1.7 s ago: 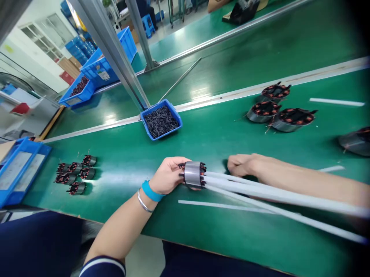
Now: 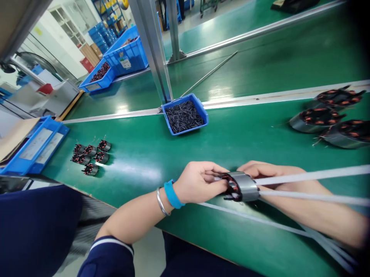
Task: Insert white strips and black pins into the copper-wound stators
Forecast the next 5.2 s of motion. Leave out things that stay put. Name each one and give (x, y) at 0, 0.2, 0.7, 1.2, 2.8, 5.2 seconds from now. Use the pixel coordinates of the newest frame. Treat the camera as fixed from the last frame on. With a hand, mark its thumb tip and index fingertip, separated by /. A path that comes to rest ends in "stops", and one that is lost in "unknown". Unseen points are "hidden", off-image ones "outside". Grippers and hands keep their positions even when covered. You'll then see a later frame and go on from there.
copper-wound stator: (242, 187) (243, 186) (236, 187) (209, 164) hidden hidden
white plastic strip: (304, 225) (303, 225) (336, 231) hidden hidden hidden
white plastic strip: (260, 220) (260, 220) (260, 220) (278, 199) (304, 225) hidden
left hand: (231, 185)/(232, 178) (233, 185)/(231, 177) (237, 186)/(230, 180) (218, 167)/(215, 162) unknown
right hand: (237, 187)/(239, 188) (241, 187)/(248, 193) (255, 185)/(272, 197) (243, 181)/(250, 185) (238, 177)/(247, 180) unknown

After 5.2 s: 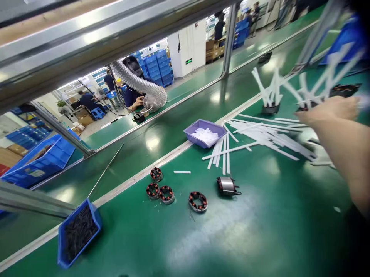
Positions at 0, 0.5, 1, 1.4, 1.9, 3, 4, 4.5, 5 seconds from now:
copper-wound stator: (309, 109) (283, 122) (283, 122) hidden hidden hidden hidden hidden hidden
copper-wound stator: (153, 191) (153, 191) (153, 191) (153, 191) (143, 206) (145, 272) outside outside outside
bunch of white plastic strips: (221, 152) (221, 152) (219, 151) (217, 150) (162, 220) outside outside (160, 272) (163, 263)
right hand: (272, 106)/(325, 105) (248, 126)/(254, 125) unknown

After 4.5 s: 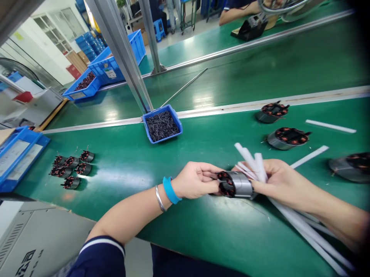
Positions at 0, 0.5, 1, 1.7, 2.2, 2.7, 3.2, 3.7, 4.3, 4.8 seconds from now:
copper-wound stator: (236, 185) (219, 176) (216, 172) (231, 187) (219, 179) (217, 177) (218, 179) (220, 183) (225, 198) (225, 197)
bunch of white plastic strips: (288, 190) (304, 187) (323, 184) (272, 192) (293, 186) (318, 178) (355, 175) (312, 82) (267, 135) (348, 115)
left hand: (230, 190)/(228, 176) (232, 177)/(222, 169) (224, 173)/(220, 165) (227, 187)/(229, 176) (233, 186)/(223, 172) (231, 181)/(219, 171) (229, 186)/(222, 173) (226, 187)/(221, 175) (228, 205)/(232, 189) (226, 202)/(232, 188)

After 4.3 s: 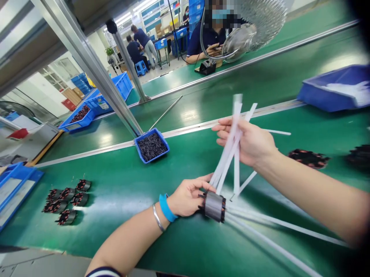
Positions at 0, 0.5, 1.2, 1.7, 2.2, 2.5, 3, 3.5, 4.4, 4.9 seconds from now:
copper-wound stator: (214, 206) (213, 205) (198, 185) (210, 188) (213, 191) (218, 191) (215, 192) (202, 185) (211, 183) (215, 190)
bunch of white plastic strips: (232, 146) (274, 128) (248, 168) (242, 181) (231, 181) (233, 177) (235, 177) (258, 177) (244, 180) (236, 180)
left hand: (216, 212)/(217, 196) (214, 209)/(217, 195) (208, 186)/(202, 177) (212, 190)/(213, 179) (207, 193)/(209, 182) (210, 193)/(211, 185) (210, 192)/(212, 184) (200, 184)/(195, 159) (209, 183)/(210, 174) (211, 191)/(207, 185)
right hand: (230, 117)/(221, 123) (327, 67)/(284, 84) (232, 170)/(239, 180) (220, 182)/(235, 194) (218, 186)/(220, 191) (216, 189)/(219, 189) (212, 184)/(227, 192) (231, 167)/(231, 173) (213, 182)/(223, 187) (212, 187)/(219, 192)

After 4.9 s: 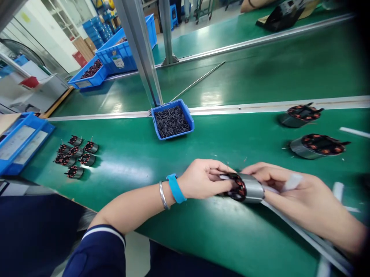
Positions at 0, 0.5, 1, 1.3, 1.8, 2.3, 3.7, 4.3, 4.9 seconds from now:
copper-wound stator: (246, 189) (246, 199) (226, 173) (230, 175) (247, 188) (252, 195) (220, 173) (235, 177) (240, 186)
bunch of white plastic strips: (289, 186) (303, 188) (313, 188) (332, 224) (284, 196) hidden hidden hidden hidden
white plastic strip: hidden hidden hidden (305, 241) (305, 241) (305, 241) (309, 190) (308, 204) (288, 219)
left hand: (240, 187)/(235, 179) (248, 199)/(239, 185) (235, 185)/(227, 147) (233, 182)/(239, 169) (249, 186)/(247, 179) (239, 195)/(239, 186) (244, 176)/(230, 172) (229, 179)/(240, 169) (235, 185)/(236, 174)
right hand: (244, 184)/(251, 192) (254, 189)/(278, 208) (291, 181)/(275, 185) (275, 185)/(256, 189) (258, 190)/(263, 193) (250, 194)/(268, 207) (276, 165)/(258, 170) (284, 194)/(292, 204) (245, 187)/(244, 184)

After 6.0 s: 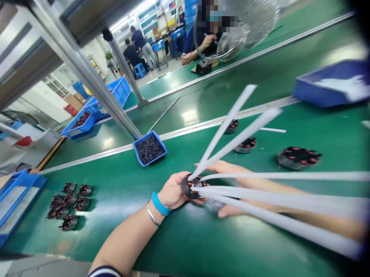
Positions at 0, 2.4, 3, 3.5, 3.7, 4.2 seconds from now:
cluster of copper-wound stators: (69, 204) (69, 204) (80, 206) (97, 202) (116, 201) (136, 200)
left hand: (199, 185)/(199, 182) (86, 238)/(59, 220) (74, 231)/(56, 201) (100, 229)/(88, 189) (115, 233)/(108, 184) (124, 228)/(121, 183)

